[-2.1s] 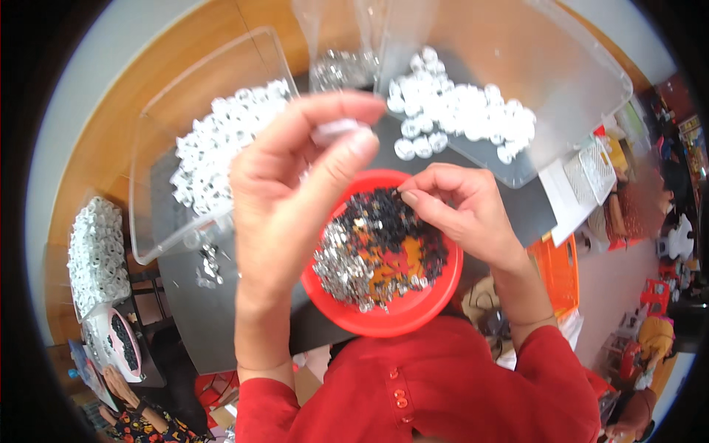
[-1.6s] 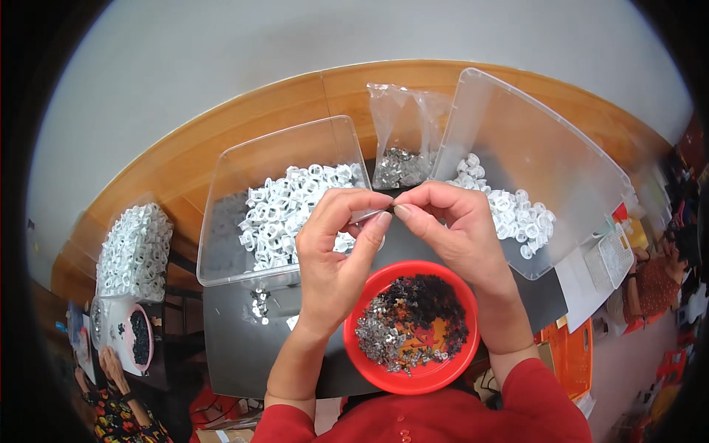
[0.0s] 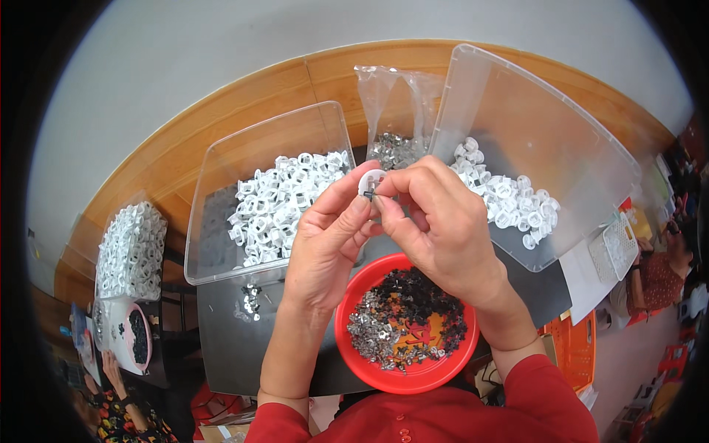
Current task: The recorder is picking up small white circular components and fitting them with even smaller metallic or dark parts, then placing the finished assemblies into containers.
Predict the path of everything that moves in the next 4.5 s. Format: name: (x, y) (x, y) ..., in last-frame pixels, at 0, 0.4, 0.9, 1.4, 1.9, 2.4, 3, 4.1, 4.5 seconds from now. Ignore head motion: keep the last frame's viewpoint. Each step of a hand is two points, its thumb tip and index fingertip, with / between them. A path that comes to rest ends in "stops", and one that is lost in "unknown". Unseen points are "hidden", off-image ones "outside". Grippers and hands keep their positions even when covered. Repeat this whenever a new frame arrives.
white round plastic component: (372, 184) (376, 190) (378, 196) (372, 197) (386, 200) hidden hidden hidden hidden
small black cross-shaped part: (369, 195) (376, 200) (380, 198) (378, 206) (390, 207) (417, 182) (450, 152) hidden hidden
white round plastic component: (441, 233) (441, 233) (441, 233) (441, 233) (441, 233) (441, 233) (441, 233) (439, 226) (403, 269)
left hand: (365, 199)/(370, 166) (368, 204)/(373, 167) (365, 206)/(376, 168) (377, 216)/(370, 167) (391, 217)/(387, 171) (298, 171)/(350, 154) outside (439, 295)/(439, 274) (403, 283)/(396, 247)
right hand: (388, 209)/(396, 198) (394, 205)/(395, 195) (396, 208)/(402, 196) (392, 212)/(402, 201) (402, 210)/(405, 202) (431, 180)/(435, 174) (454, 158)/(457, 149) (445, 217)/(445, 215) (408, 251)/(412, 264)

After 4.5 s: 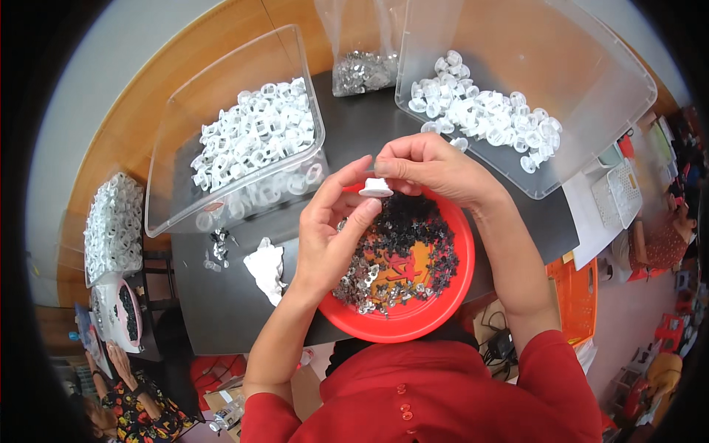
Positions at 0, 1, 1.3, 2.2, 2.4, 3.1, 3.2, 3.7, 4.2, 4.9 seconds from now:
white round plastic component: (376, 188) (364, 202) (366, 196) (351, 180) (356, 180) (365, 210) (366, 209) (364, 210) (360, 212) (367, 196)
small metal clip: hidden hidden hidden hidden hidden (369, 180) (365, 181) (359, 193) (354, 193) (364, 186)
left hand: (377, 205)/(366, 164) (356, 200)/(357, 192) (351, 197)/(357, 185) (338, 185)/(343, 168) (345, 187)/(351, 169) (355, 200)/(365, 192) (357, 198)/(366, 194) (348, 195)/(355, 190) (348, 195)/(349, 192) (357, 198)/(353, 175)
right hand: (379, 164)/(388, 183) (376, 198)/(381, 201) (377, 188)/(381, 196) (389, 242)/(388, 235) (389, 264)/(389, 255) (379, 180)/(373, 183) (377, 177)/(370, 179) (372, 188)/(364, 183) (372, 192)/(369, 184) (379, 183)/(378, 177)

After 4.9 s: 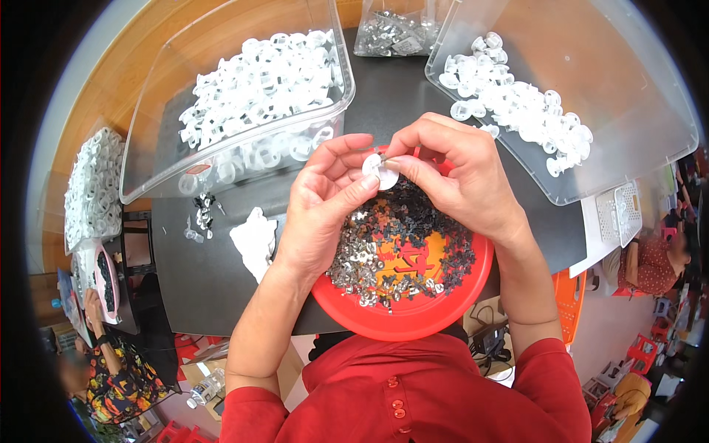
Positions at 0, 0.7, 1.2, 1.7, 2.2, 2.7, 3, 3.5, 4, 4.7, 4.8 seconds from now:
white round plastic component: (380, 172) (371, 164) (371, 161) (361, 167) (357, 167) (358, 164) (343, 160) (348, 162) (356, 164) (360, 177) (360, 178)
small metal clip: (383, 162) (374, 164) (371, 161) (364, 167) (361, 167) (361, 164) (346, 161) (351, 164) (360, 166) hidden hidden
left hand: (375, 174)/(371, 146) (365, 175)/(361, 145) (361, 170)/(361, 137) (355, 172)/(359, 145) (349, 172)/(360, 146) (352, 169)/(365, 137) (335, 161)/(352, 132) (339, 161)/(358, 133) (350, 167)/(363, 137) (375, 176)/(377, 164) (381, 178)/(380, 169)
right hand: (403, 160)/(403, 153) (397, 167)/(397, 154) (387, 156)/(386, 156) (380, 166)/(383, 165) (378, 167)/(380, 165) (380, 163)/(383, 162) (399, 169)/(399, 166) (412, 192)/(417, 191) (403, 217)/(409, 211) (395, 161)/(396, 160) (392, 160)/(393, 160)

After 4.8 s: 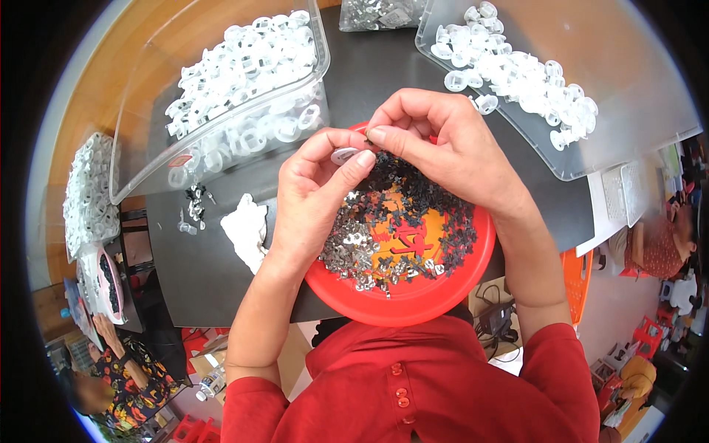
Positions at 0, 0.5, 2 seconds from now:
small black cross-shaped part: (368, 141) (359, 148) (356, 149)
left hand: (368, 155)/(368, 146) (359, 157)/(363, 149) (344, 149)/(361, 161)

